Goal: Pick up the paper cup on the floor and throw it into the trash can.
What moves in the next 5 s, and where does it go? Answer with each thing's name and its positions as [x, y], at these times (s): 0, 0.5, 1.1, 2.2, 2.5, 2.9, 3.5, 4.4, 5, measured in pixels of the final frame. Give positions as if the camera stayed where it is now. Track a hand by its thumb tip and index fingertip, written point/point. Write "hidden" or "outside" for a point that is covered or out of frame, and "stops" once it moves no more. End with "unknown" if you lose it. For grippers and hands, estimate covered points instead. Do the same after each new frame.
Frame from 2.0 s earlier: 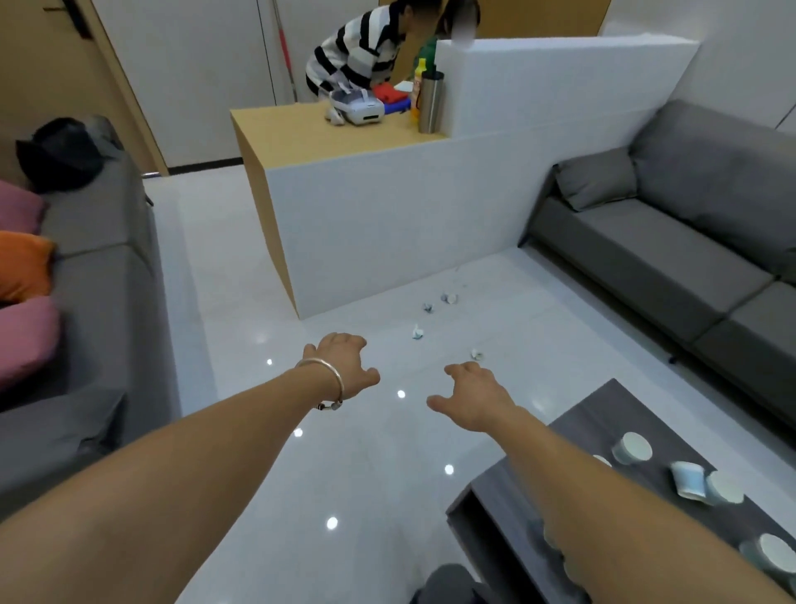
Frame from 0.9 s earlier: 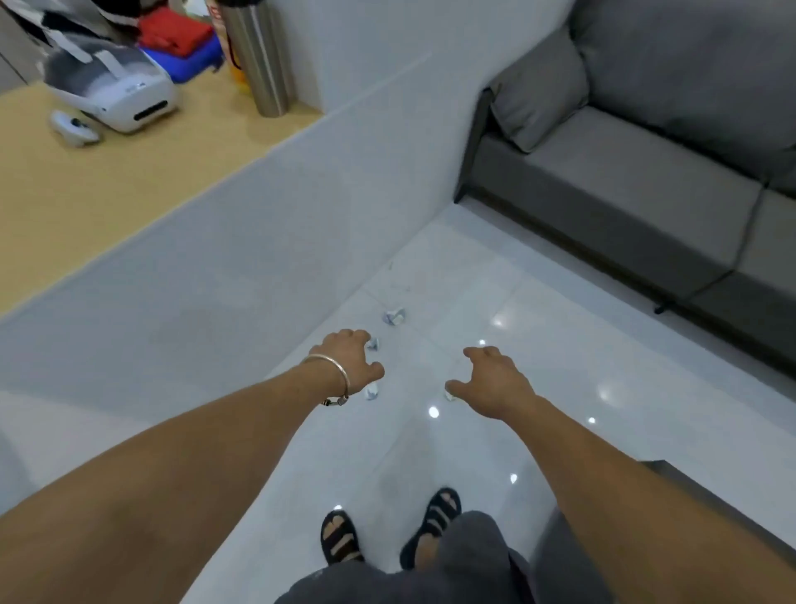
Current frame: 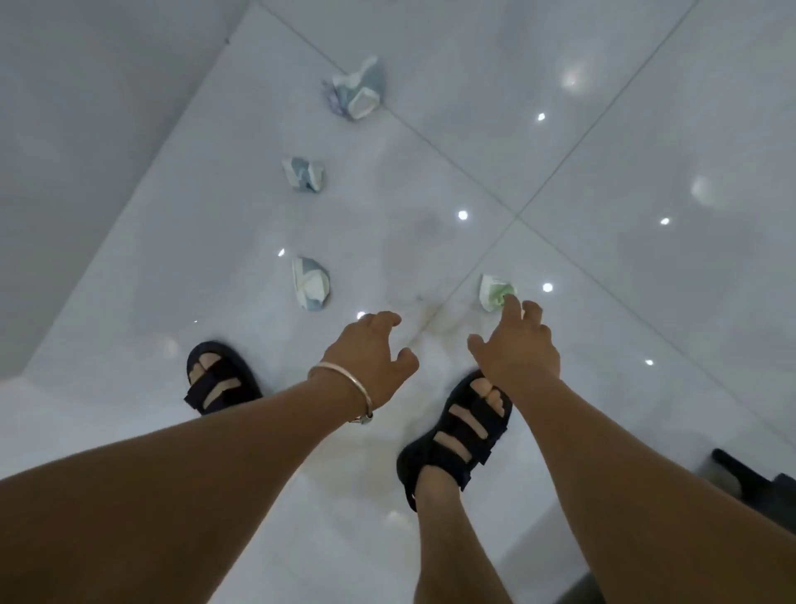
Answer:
crumpled green and white paper cup: [495, 293] [418, 308] [240, 332] [264, 327] [217, 299] outside hidden hidden hidden
flattened blue and white paper cup: [311, 283] [311, 283] [311, 283] [333, 327] [334, 310] [674, 132] hidden hidden hidden
left hand: [408, 345]/[396, 313] [386, 308]/[376, 296] [224, 321]/[231, 306] [258, 324]/[263, 311] [227, 302]/[223, 284] outside unknown
right hand: [475, 332]/[511, 294] [409, 321]/[422, 292] [301, 322]/[326, 262] [329, 351]/[335, 308] [316, 335]/[334, 286] [651, 178]/outside unknown

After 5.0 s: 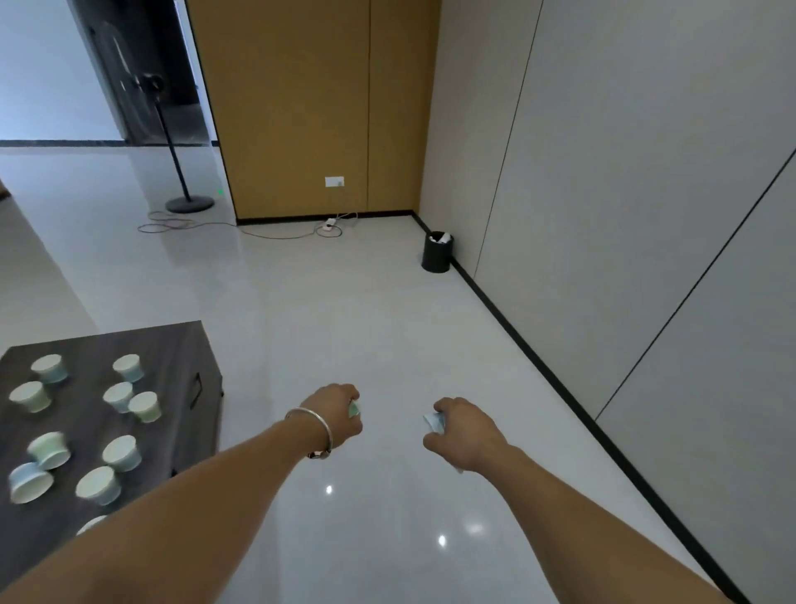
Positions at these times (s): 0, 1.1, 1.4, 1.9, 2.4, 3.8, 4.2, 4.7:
crumpled green and white paper cup: [354, 408] [427, 227] [430, 197] [435, 172] [434, 166] [437, 229] [435, 214] hidden
flattened blue and white paper cup: [435, 422] [465, 228] [460, 204] [460, 178] [455, 171] [444, 231] [437, 216] hidden
left hand: [358, 415]/[356, 391] [431, 227]/[427, 222] [432, 197]/[429, 193] [437, 173]/[434, 170] [436, 166]/[434, 164] [438, 226]/[436, 230] [432, 212]/[429, 217] [425, 180]/[419, 183]
right hand: [427, 436]/[436, 409] [462, 232]/[464, 228] [456, 207]/[461, 203] [457, 180]/[460, 179] [452, 172]/[456, 172] [441, 231]/[445, 232] [439, 215]/[442, 216] [434, 183]/[435, 184]

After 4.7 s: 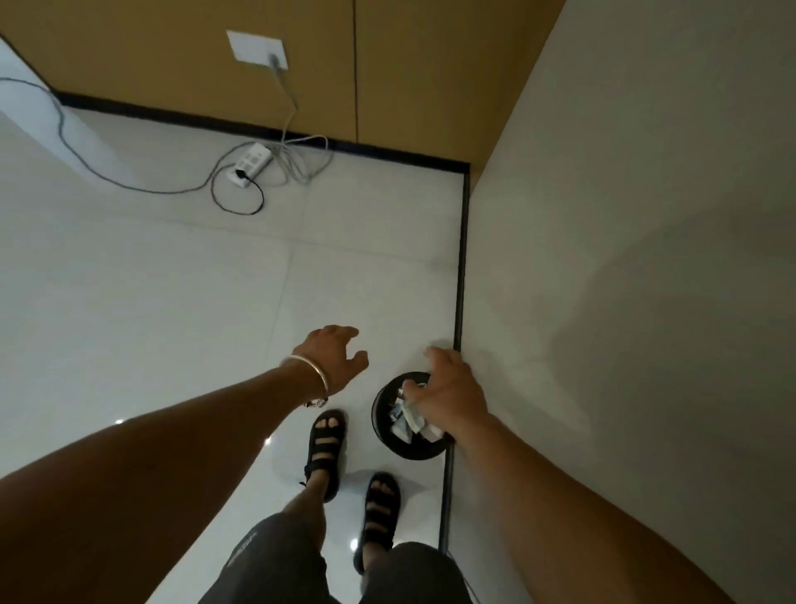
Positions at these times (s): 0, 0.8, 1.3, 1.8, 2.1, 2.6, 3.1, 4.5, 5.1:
left hand: [366, 350]/[355, 325] outside unknown
right hand: [404, 378]/[427, 346] outside unknown

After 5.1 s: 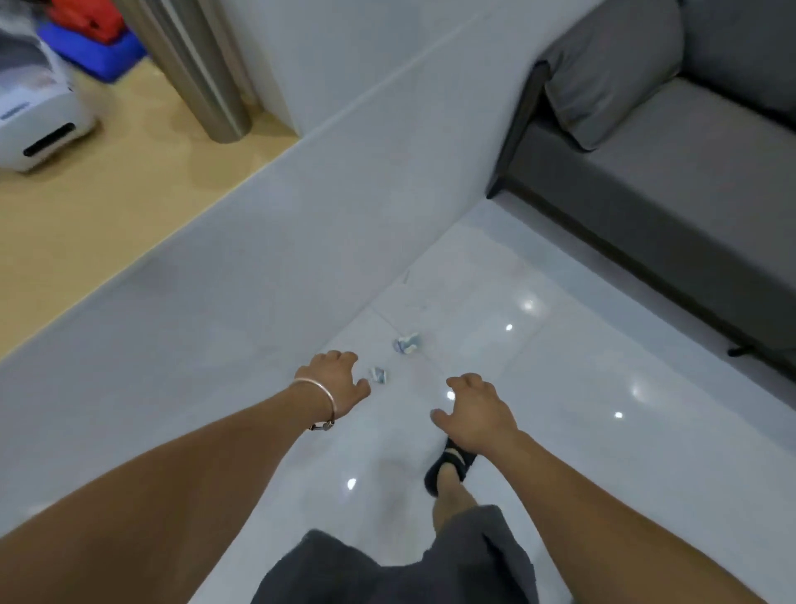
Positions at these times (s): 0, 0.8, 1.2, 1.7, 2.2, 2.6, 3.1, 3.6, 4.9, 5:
large crumpled blue and white paper cup: [408, 344] [408, 343] [392, 365] [361, 377] [361, 380] [401, 329] [474, 294] [679, 603] hidden hidden
small crumpled blue and white paper cup: [379, 375] [379, 375] [379, 375] [379, 375] [380, 379] [435, 332] [536, 318] outside hidden hidden
left hand: [366, 379]/[352, 354] [388, 364]/[381, 355] [391, 371]/[383, 352] [368, 378]/[354, 366] [365, 383]/[358, 372] [407, 332]/[399, 315] [482, 302]/[480, 275] outside/[708, 587] unknown
right hand: [434, 408]/[451, 377] [411, 357]/[406, 339] [397, 367]/[396, 362] [386, 385]/[387, 360] [382, 380]/[378, 371] [437, 333]/[430, 319] [541, 321]/[536, 296] outside unknown

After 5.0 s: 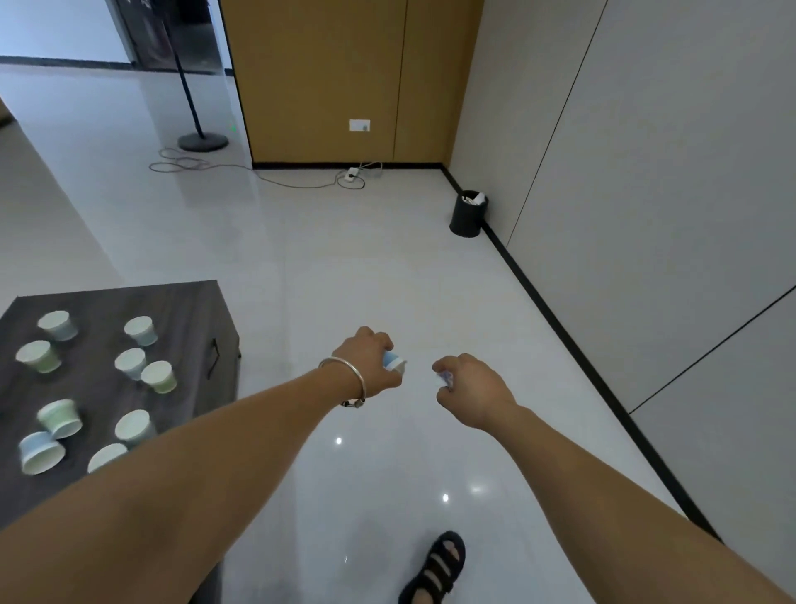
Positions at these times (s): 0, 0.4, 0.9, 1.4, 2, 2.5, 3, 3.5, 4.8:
large crumpled blue and white paper cup: [393, 362] [440, 254] [454, 174] [471, 145] [481, 121] [489, 120] [482, 140] [475, 185] hidden
small crumpled blue and white paper cup: [445, 377] [488, 252] [487, 177] [499, 147] [503, 123] [504, 120] [493, 138] [481, 183] hidden
left hand: [406, 365]/[388, 344] [449, 256]/[434, 245] [459, 176]/[451, 169] [476, 145]/[468, 141] [485, 120]/[479, 119] [492, 119]/[486, 119] [485, 140]/[480, 140] [479, 184]/[471, 184] [455, 108]/[442, 106]
right hand: [443, 386]/[435, 364] [486, 259]/[477, 249] [486, 183]/[481, 178] [497, 152]/[493, 150] [502, 128]/[499, 126] [502, 124]/[499, 124] [492, 141]/[490, 142] [477, 186]/[479, 185] [462, 106]/[457, 103]

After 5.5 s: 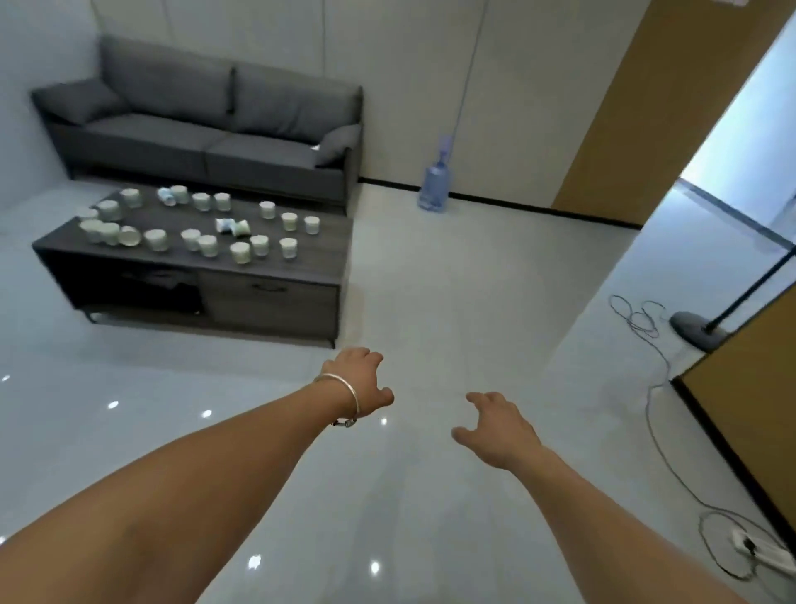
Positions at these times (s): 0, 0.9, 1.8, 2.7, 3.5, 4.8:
left hand: [391, 388]/[380, 351] [51, 303]/[27, 294] outside outside outside outside
right hand: [453, 427]/[469, 391] [106, 291]/[109, 275] outside outside outside outside/[1, 232]

